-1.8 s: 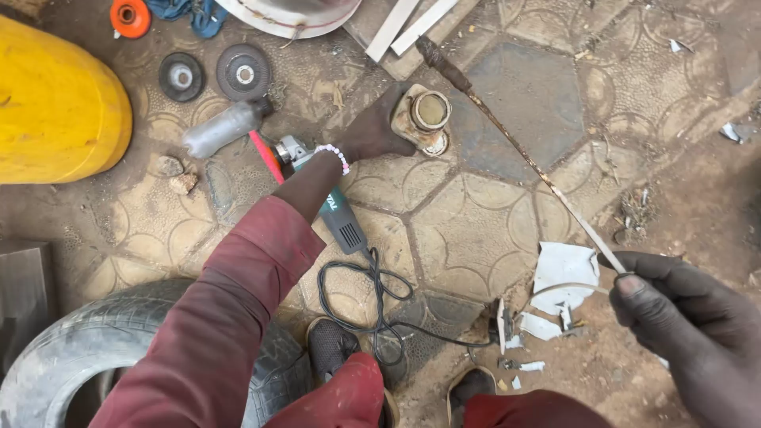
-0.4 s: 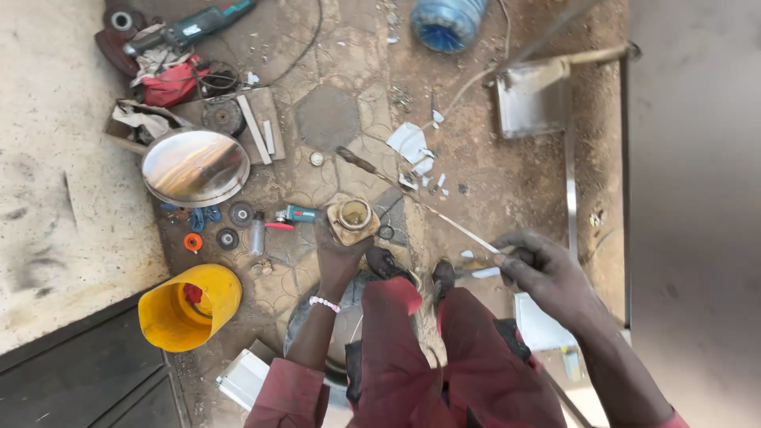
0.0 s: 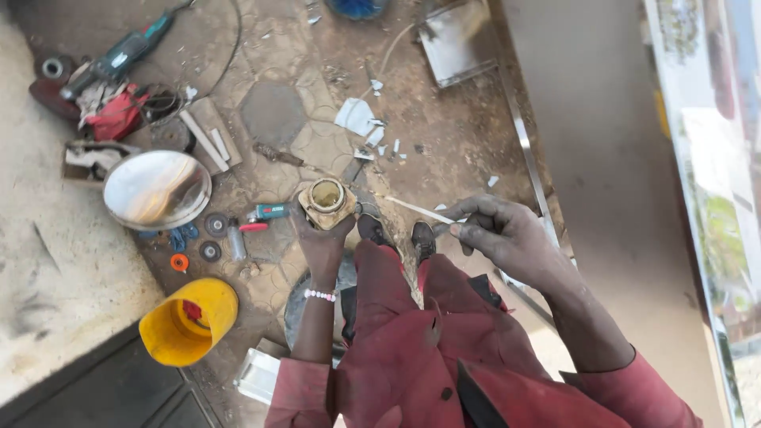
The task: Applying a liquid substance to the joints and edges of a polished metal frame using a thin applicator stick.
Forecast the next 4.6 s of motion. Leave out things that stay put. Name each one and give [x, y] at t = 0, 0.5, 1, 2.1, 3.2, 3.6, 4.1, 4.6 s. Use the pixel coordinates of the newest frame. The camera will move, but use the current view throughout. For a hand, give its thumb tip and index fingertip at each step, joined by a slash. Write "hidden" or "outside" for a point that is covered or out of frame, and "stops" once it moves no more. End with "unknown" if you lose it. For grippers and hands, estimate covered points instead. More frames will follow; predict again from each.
stained open plastic jar: [327, 202] [387, 198] [459, 289] outside outside outside outside outside
thin applicator stick with dark swab tip: [363, 190] [455, 237] [526, 304] [512, 411] outside outside outside outside
left hand: [356, 215]/[304, 189] [417, 229]/[370, 170] [487, 316]/[440, 266] outside/[468, 404] outside outside outside outside
right hand: [457, 229]/[447, 217] [539, 316]/[534, 300] [599, 385]/[591, 366] outside outside outside outside outside

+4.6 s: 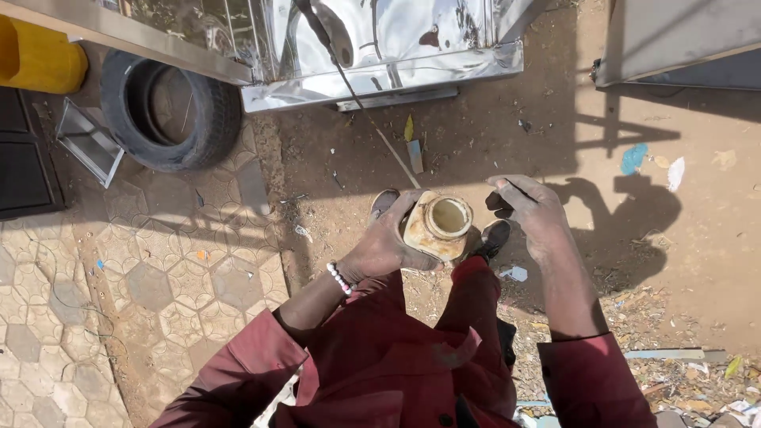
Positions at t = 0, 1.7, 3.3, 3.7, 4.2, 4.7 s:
stained open plastic jar: [440, 225] outside outside outside outside outside
thin applicator stick with dark swab tip: [360, 105] outside outside outside outside outside
left hand: [441, 268]/[435, 192] outside outside outside outside outside
right hand: [498, 183]/[493, 182] [479, 88]/[470, 94] [496, 68]/[490, 69] [493, 1]/[471, 28] [488, 23]/[462, 45] outside

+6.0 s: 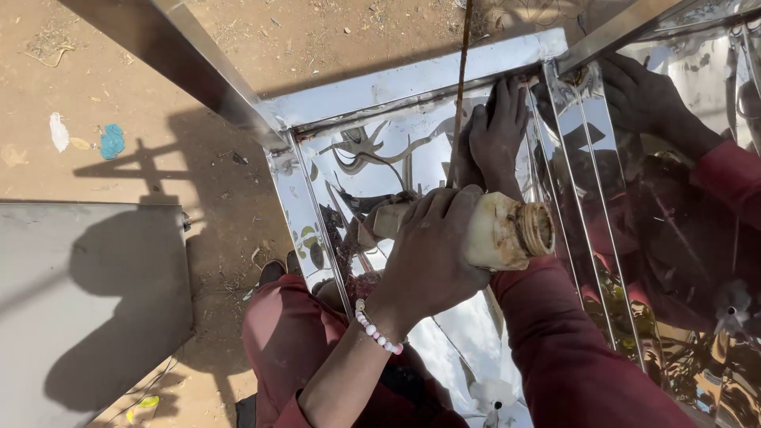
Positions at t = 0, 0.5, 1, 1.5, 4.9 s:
stained open plastic jar: [502, 232] [508, 232] [511, 240] [534, 260] [457, 201]
thin applicator stick with dark swab tip: [461, 77] [458, 81] [464, 90] [501, 101] hidden
left hand: [490, 263]/[482, 195] [488, 271]/[485, 196] [494, 284]/[483, 210] [504, 306]/[506, 209] [524, 174]/[525, 181]
right hand: [482, 107]/[502, 81] [412, 127]/[446, 97] [334, 163]/[318, 134] [325, 168]/[312, 140] [351, 163]/[328, 145]

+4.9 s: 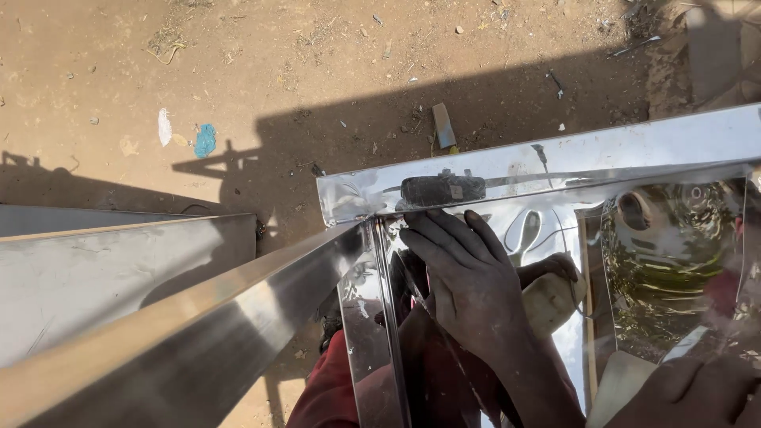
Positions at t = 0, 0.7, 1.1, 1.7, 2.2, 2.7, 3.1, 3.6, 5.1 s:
stained open plastic jar: [621, 390] [752, 421] [667, 384] [661, 368] [647, 367] outside outside outside [478, 414]
thin applicator stick with dark swab tip: hidden [610, 114] [513, 53] [502, 47] [485, 52] [747, 106] [590, 262] outside outside
left hand: outside outside/[706, 318] outside/[628, 284] [666, 418]/[646, 287] outside/[625, 270] outside/[740, 424] outside outside [491, 419]/[434, 394]
right hand: [439, 260]/[409, 230] [699, 197]/[743, 167] [713, 194]/[723, 197] [704, 192]/[714, 194] outside outside/[757, 318] outside outside outside

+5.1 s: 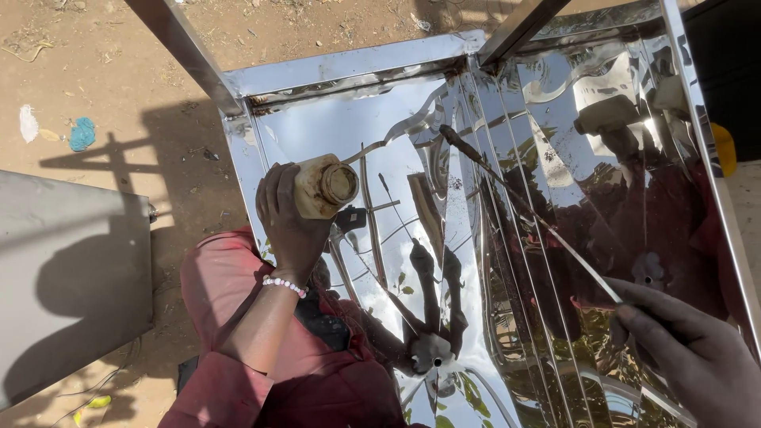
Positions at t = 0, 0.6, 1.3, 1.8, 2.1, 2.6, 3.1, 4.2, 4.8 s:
thin applicator stick with dark swab tip: [547, 228] [522, 147] [489, 137] [487, 138] [488, 137] [491, 142] [487, 141] [496, 140] [489, 135]
right hand: [615, 313]/[602, 280] [538, 194]/[538, 182] [479, 177]/[485, 178] [483, 179]/[481, 169] [482, 180]/[480, 168] [498, 189]/[499, 179] [494, 197]/[495, 179] [503, 195]/[504, 176] [495, 185]/[495, 170]

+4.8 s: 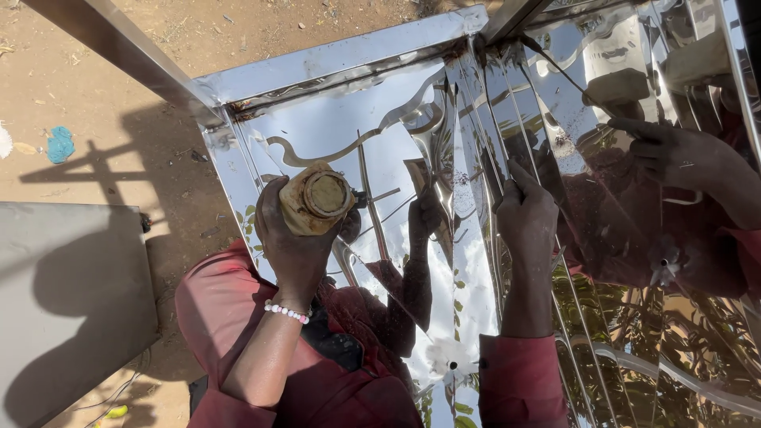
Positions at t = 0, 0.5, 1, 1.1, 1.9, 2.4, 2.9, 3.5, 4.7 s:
thin applicator stick with dark swab tip: [497, 128] [496, 132] [508, 132] [508, 131] [521, 130] [500, 133] [499, 132] [495, 129] [502, 137]
right hand: [506, 184]/[505, 166] [509, 185]/[504, 171] [524, 189]/[519, 174] [526, 189]/[519, 175] [534, 184]/[530, 170] [509, 190]/[509, 177] [508, 191]/[506, 179] [496, 192]/[497, 178] [519, 190]/[517, 169]

